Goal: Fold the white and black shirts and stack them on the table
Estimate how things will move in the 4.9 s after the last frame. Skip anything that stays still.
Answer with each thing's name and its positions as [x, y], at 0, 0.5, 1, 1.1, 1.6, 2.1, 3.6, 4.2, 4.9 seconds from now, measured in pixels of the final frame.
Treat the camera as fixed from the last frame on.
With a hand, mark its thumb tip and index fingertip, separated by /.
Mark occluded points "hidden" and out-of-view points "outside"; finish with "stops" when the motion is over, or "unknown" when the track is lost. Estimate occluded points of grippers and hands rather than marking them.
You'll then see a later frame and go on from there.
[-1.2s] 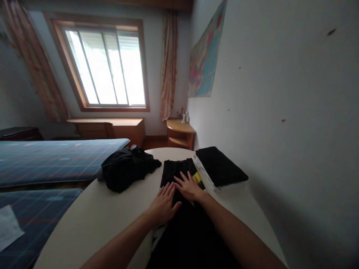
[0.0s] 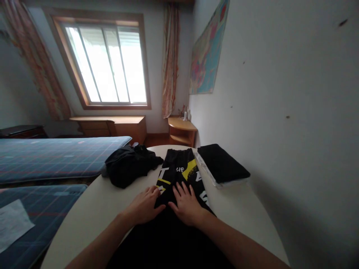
black T-shirt with white and yellow print: [177, 202] [181, 206] [179, 207] [180, 207] [179, 208] [179, 205] [182, 208] stops
right hand: [169, 202]/[173, 186] [158, 268]/[153, 237] [180, 220]/[174, 207] [181, 220]/[173, 205] [181, 217]/[174, 209] [178, 174]/[180, 175] [199, 207]/[206, 208] [210, 253]/[198, 217] [196, 192]/[192, 192]

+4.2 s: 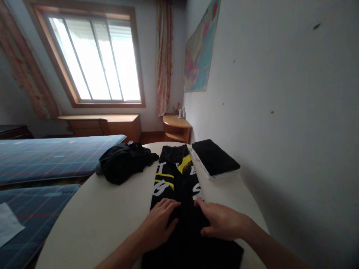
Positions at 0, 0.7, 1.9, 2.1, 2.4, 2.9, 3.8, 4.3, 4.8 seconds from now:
left hand: [174, 219]/[182, 205] [181, 243]/[196, 239] [194, 266]/[194, 259] [194, 261]/[197, 255] [180, 261]/[181, 255] outside [154, 262]/[159, 258] [165, 225]/[166, 226] [165, 232]/[178, 237]
right hand: [203, 236]/[192, 206] [190, 184]/[187, 185] [178, 165]/[175, 163] [178, 167]/[175, 161] [182, 187]/[177, 177] [187, 209]/[181, 199] outside/[174, 262] outside outside

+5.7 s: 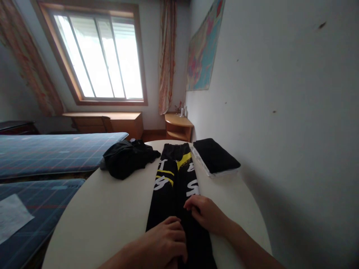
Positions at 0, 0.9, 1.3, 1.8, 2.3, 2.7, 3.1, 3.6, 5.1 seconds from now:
left hand: [181, 261]/[183, 266] [160, 237]/[160, 248] [162, 234]/[172, 241] [165, 251]/[166, 260] outside outside outside outside/[206, 265] [187, 231]/[195, 215]
right hand: [194, 209]/[185, 209] [197, 212]/[188, 213] [179, 227]/[171, 215] [168, 223]/[164, 218] [178, 217]/[172, 216] [188, 206]/[179, 204] [187, 204]/[181, 200] [188, 201]/[182, 197] [170, 167]/[174, 161]

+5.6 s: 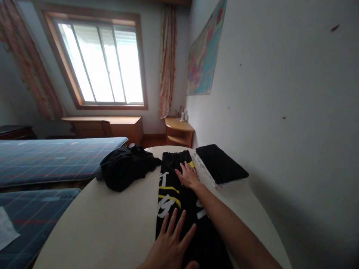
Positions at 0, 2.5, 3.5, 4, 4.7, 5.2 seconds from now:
black T-shirt with white and yellow print: [182, 208] [183, 204] [186, 216] [185, 216] [185, 218] [187, 220]
right hand: [176, 170]/[181, 164] [178, 161]/[180, 157] outside outside outside outside

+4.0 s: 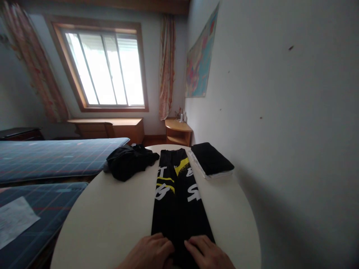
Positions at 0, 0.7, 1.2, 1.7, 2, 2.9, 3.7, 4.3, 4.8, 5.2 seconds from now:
black T-shirt with white and yellow print: [177, 198] [177, 198] [177, 198] [178, 193] [176, 184] [175, 185] [175, 208] [175, 208] [175, 205] [174, 194]
left hand: [168, 258]/[169, 258] [160, 262]/[173, 243] [156, 257]/[174, 245] [158, 192]/[163, 191] [162, 163]/[164, 166] [163, 216]/[164, 217] [172, 202]/[169, 193] [164, 211]/[174, 200] [162, 202]/[167, 196] [167, 159]/[169, 157]
right hand: [191, 255]/[183, 244] [195, 247]/[187, 249] [211, 264]/[195, 258] [194, 195]/[187, 192] [186, 166]/[183, 163] [187, 216]/[186, 217] [181, 206]/[183, 198] [187, 212]/[186, 203] [184, 202]/[183, 201] [183, 159]/[182, 161]

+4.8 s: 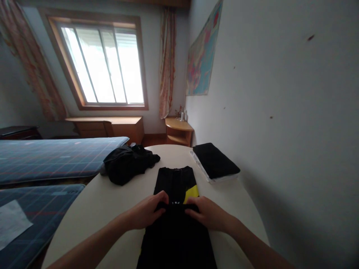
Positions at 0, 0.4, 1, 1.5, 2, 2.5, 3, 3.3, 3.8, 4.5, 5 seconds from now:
black T-shirt with white and yellow print: [177, 215] [176, 203] [178, 198] [177, 200] [177, 199] [177, 199] [177, 200] [177, 201] [177, 202] [177, 191] [177, 191]
left hand: [162, 211]/[167, 204] [168, 162]/[170, 160] [169, 162]/[172, 161] [169, 169]/[172, 164] [170, 183]/[173, 175] [172, 213]/[175, 194] [174, 188]/[177, 177] [170, 177]/[169, 169] [165, 169]/[165, 166] [164, 160]/[166, 158] [161, 164]/[165, 161]
right hand: [187, 211]/[185, 210] [185, 163]/[185, 165] [187, 162]/[187, 159] [185, 165]/[183, 163] [181, 184]/[182, 174] [174, 224]/[174, 199] [177, 187]/[176, 178] [182, 178]/[183, 170] [189, 170]/[187, 167] [189, 160]/[186, 157] [191, 162]/[189, 159]

